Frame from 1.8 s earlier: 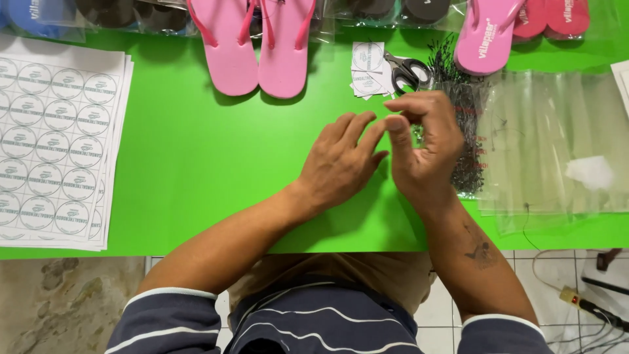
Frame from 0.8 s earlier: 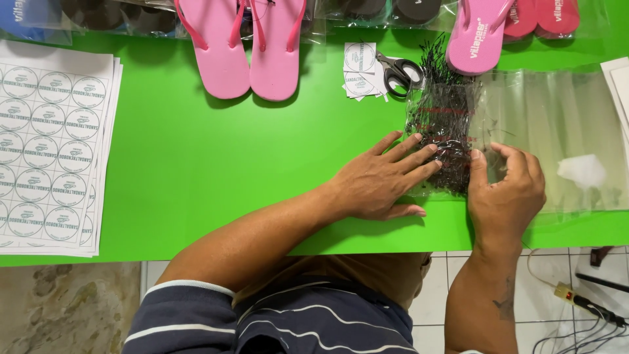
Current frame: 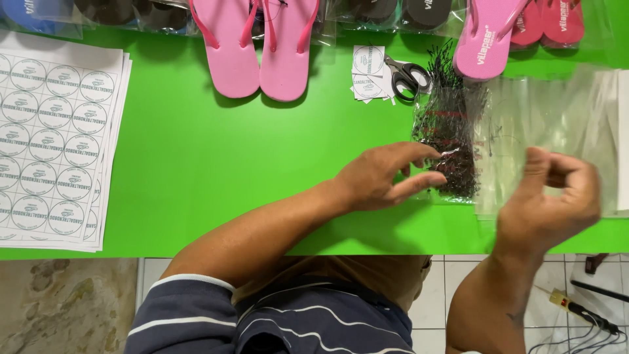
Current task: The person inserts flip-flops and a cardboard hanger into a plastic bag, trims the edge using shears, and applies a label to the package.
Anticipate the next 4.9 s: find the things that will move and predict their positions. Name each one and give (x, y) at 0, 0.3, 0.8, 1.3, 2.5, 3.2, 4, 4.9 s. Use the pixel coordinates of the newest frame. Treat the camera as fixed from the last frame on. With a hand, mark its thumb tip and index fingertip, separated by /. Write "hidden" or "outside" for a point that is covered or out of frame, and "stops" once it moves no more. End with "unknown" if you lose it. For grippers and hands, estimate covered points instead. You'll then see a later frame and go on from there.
clear plastic bag with white cardboard header: (536, 148) (466, 170) (439, 169) (444, 154) (257, 177) (256, 179) (249, 175) (245, 169)
left hand: (434, 186)/(438, 158) (410, 149)/(412, 151) (371, 136)/(365, 143) (312, 116)/(320, 116) (263, 180)/(237, 134) (226, 63)/(161, 20) (339, 126)/(309, 95) (312, 122)/(310, 86)
right hand: (537, 141)/(544, 163) (472, 158)/(468, 153) (500, 159)/(539, 159) (550, 164)/(590, 133) (352, 175)/(356, 174) (350, 169)/(367, 137) (350, 137)/(349, 107) (342, 133)/(326, 97)

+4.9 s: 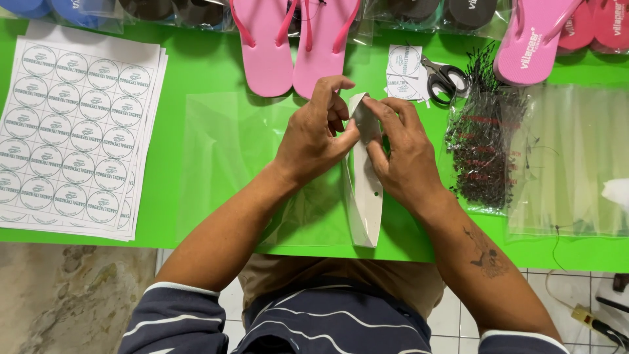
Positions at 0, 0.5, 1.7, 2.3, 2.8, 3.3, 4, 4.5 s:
pink flip-flop with green flower: (263, 35) (263, 35) (277, 16) (340, 26) (336, 27) (333, 26) (368, 27) (430, 57)
pink flip-flop with pale pink flower: (323, 37) (323, 37) (355, 25) (417, 39) (420, 37) (420, 38) (450, 61) (460, 127)
left hand: (349, 124)/(351, 88) (371, 135)/(373, 114) (286, 47)/(267, 34) (358, 104)/(343, 91) (358, 103)/(342, 92) (355, 101)/(342, 89) (357, 117)/(353, 95) (363, 148)/(364, 128)
right hand: (379, 136)/(366, 99) (407, 116)/(394, 101) (360, 51)/(362, 45) (396, 91)/(400, 88) (398, 88)/(401, 85) (395, 90)/(399, 84) (532, 38)/(510, 32) (514, 24)/(532, 68)

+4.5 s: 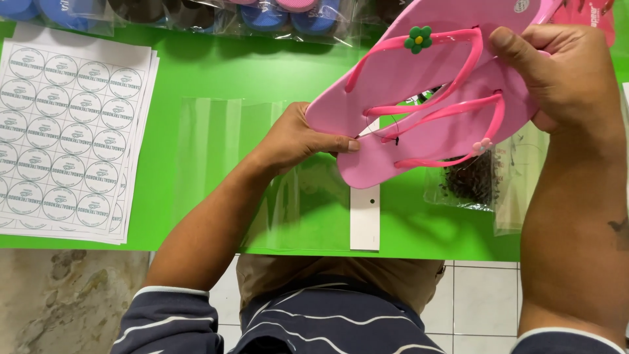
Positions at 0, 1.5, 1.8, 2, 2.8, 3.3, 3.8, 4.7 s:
pink flip-flop with green flower: (418, 61) hidden (517, 113) (494, 119) (460, 105) (428, 124) (408, 132) (374, 124)
pink flip-flop with pale pink flower: (447, 128) hidden (517, 192) (503, 191) (471, 174) (432, 193) (401, 199) (349, 186)
clear plastic bag with white cardboard header: (278, 175) (277, 178) (274, 178) (275, 177) (281, 176) (293, 161) (286, 141) (287, 137)
left hand: (355, 150)/(355, 130) (380, 187)/(388, 195) (372, 206)/(380, 200) (377, 213)/(365, 205) (389, 180)/(379, 184) (408, 171)/(395, 176) (373, 163)/(393, 110) (353, 207)/(376, 177)

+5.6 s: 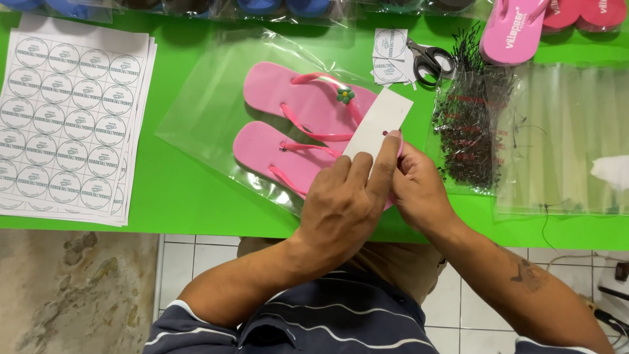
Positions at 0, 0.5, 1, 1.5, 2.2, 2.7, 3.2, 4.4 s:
pink flip-flop with green flower: (316, 106) (317, 93) (291, 98) (280, 96) (286, 100) (284, 97) (283, 94) (280, 92)
pink flip-flop with pale pink flower: (303, 167) (295, 148) (276, 160) (285, 159) (290, 161) (289, 160) (290, 161) (262, 149)
clear plastic bag with white cardboard header: (287, 128) (307, 126) (294, 130) (289, 131) (290, 132) (291, 131) (288, 129) (282, 128)
left hand: (370, 165)/(392, 132) (393, 194)/(419, 156) (394, 198)/(364, 143) (331, 201)/(282, 129) (335, 199)/(283, 131) (334, 198)/(286, 132) (334, 201)/(283, 133) (352, 241)/(314, 220)
right hand: (377, 156)/(377, 165) (372, 168)/(364, 151) (344, 158)/(353, 158) (349, 191)/(346, 166) (345, 197)/(347, 174) (348, 145)/(369, 103) (336, 149)/(361, 109) (344, 191)/(345, 166)

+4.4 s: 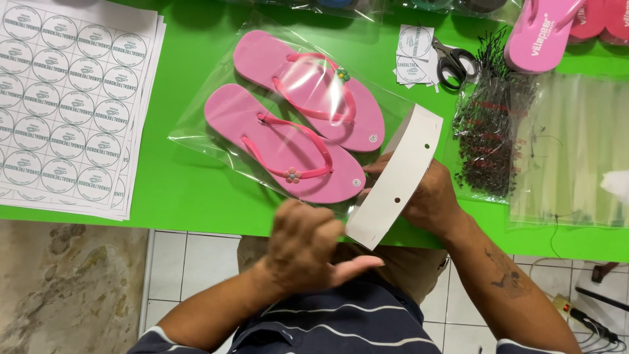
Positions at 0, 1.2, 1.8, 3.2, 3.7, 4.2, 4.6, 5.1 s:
pink flip-flop with green flower: (311, 88) (310, 94) (310, 93) (277, 75) stops
pink flip-flop with pale pink flower: (283, 148) (280, 153) (283, 154) (247, 134) stops
clear plastic bag with white cardboard header: (305, 126) (310, 130) (316, 132) (287, 114) stops
small white paper label with round logo: (415, 41) (415, 41) (415, 41) (415, 41) hidden hidden hidden (505, 45)
left hand: (374, 248)/(336, 225) (413, 226)/(386, 223) (257, 51)/(230, 31) (387, 65)/outside (423, 51)/(441, 41) (432, 43)/(444, 42) (454, 40)/(457, 40) (493, 73)/(534, 50)
right hand: (363, 194)/(367, 168) (379, 173)/(383, 151) (422, 158)/(422, 183) (549, 52)/(546, 45) (558, 50)/(564, 43) (558, 53)/(559, 45) (556, 51)/(557, 46) (506, 55)/(496, 77)

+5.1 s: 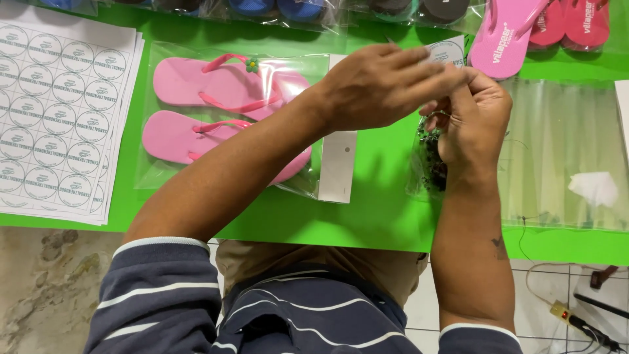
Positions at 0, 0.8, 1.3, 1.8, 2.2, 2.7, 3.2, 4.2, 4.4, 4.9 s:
pink flip-flop with green flower: (233, 86) (233, 86) (233, 86) (236, 89) (235, 86) (237, 90) (239, 90) (256, 177) (258, 166) (258, 163)
pink flip-flop with pale pink flower: (206, 141) (206, 141) (206, 141) (226, 148) (230, 148) (228, 152) (231, 152) (321, 178) (323, 171) (321, 171)
clear plastic bag with white cardboard header: (248, 121) (248, 121) (248, 121) (249, 123) (253, 122) (252, 127) (247, 126) (288, 160) (293, 150) (294, 148)
small white paper label with round logo: (445, 55) (411, 59) (403, 68) (355, 121) (301, 119) (281, 126) (268, 122) (268, 122) (273, 109) (277, 101)
left hand: (434, 81)/(462, 60) (401, 56)/(389, 67) (380, 64)/(366, 65) (166, 46)/(157, 47) (169, 58)/(159, 61) (174, 61)/(163, 63) (227, 48)/(201, 37) (210, 121)/(209, 131) (228, 78)/(225, 87) (251, 62)/(258, 76)
right hand: (447, 64)/(441, 84) (411, 76)/(409, 89) (411, 79)/(412, 93) (359, 125)/(363, 137) (329, 130)/(324, 132) (311, 128)/(314, 135) (342, 148)/(351, 166) (368, 91)/(383, 82) (356, 86)/(367, 84) (360, 64)/(367, 81)

